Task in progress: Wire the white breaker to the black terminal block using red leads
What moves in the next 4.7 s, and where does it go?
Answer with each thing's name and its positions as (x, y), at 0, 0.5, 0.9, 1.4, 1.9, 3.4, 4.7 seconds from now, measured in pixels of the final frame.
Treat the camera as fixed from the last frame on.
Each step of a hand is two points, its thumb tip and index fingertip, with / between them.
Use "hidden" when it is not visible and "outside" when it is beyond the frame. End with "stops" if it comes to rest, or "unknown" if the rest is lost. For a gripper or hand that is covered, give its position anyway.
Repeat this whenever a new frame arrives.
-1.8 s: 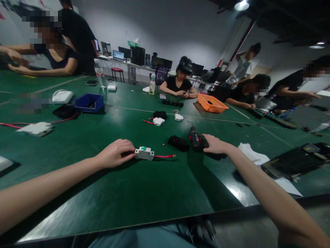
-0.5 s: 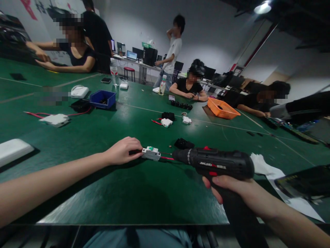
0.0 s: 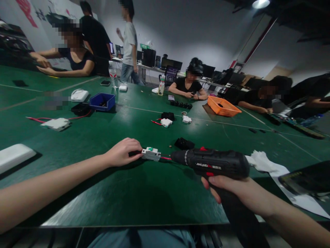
black and red cordless drill: (222, 176) (238, 163) (208, 148) (205, 148) (215, 154) stops
white breaker with red leads: (151, 154) (152, 154) (160, 156) (148, 154) (145, 152) stops
black terminal block: (185, 144) (185, 144) (185, 144) (185, 144) (185, 144) (186, 146) (177, 148)
left hand: (141, 155)/(143, 153) (143, 151)/(148, 143) (165, 160)/(164, 158) (151, 156)/(152, 156) (148, 155)/(152, 153) (148, 156)/(155, 152) (148, 156)/(155, 152)
right hand: (206, 175)/(203, 187) (218, 166)/(211, 158) (207, 155)/(208, 137) (209, 151)/(204, 138) (175, 155)/(169, 151) (189, 153)/(196, 150) (178, 161)/(175, 154)

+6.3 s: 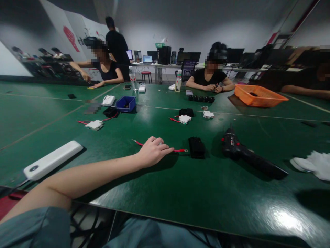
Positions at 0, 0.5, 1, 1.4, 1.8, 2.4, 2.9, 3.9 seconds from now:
black terminal block: (196, 147) (196, 147) (196, 147) (196, 148) (197, 147) (202, 151) (200, 149) (199, 154)

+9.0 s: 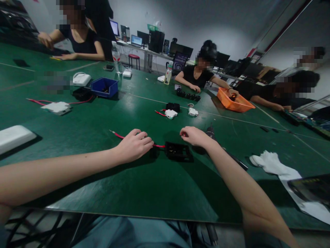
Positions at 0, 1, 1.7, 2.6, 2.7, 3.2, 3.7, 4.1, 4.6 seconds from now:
black and red cordless drill: (238, 162) (238, 162) (238, 162) (238, 162) (238, 162) (238, 162) (238, 162) (238, 162) (228, 155)
right hand: (183, 137)/(181, 137) (183, 134)/(184, 134) (180, 138)/(178, 138) (170, 147)/(171, 147) (171, 147)/(171, 147) (173, 146)/(174, 147) (171, 146)/(174, 147) (182, 139)/(182, 140) unknown

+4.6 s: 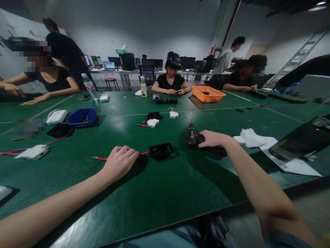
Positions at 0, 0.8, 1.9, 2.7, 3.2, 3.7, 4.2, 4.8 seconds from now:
black and red cordless drill: (193, 140) (195, 139) (192, 149) (177, 151) (177, 150) (175, 150) stops
left hand: (135, 156)/(138, 154) (134, 154)/(136, 151) (132, 153)/(131, 154) stops

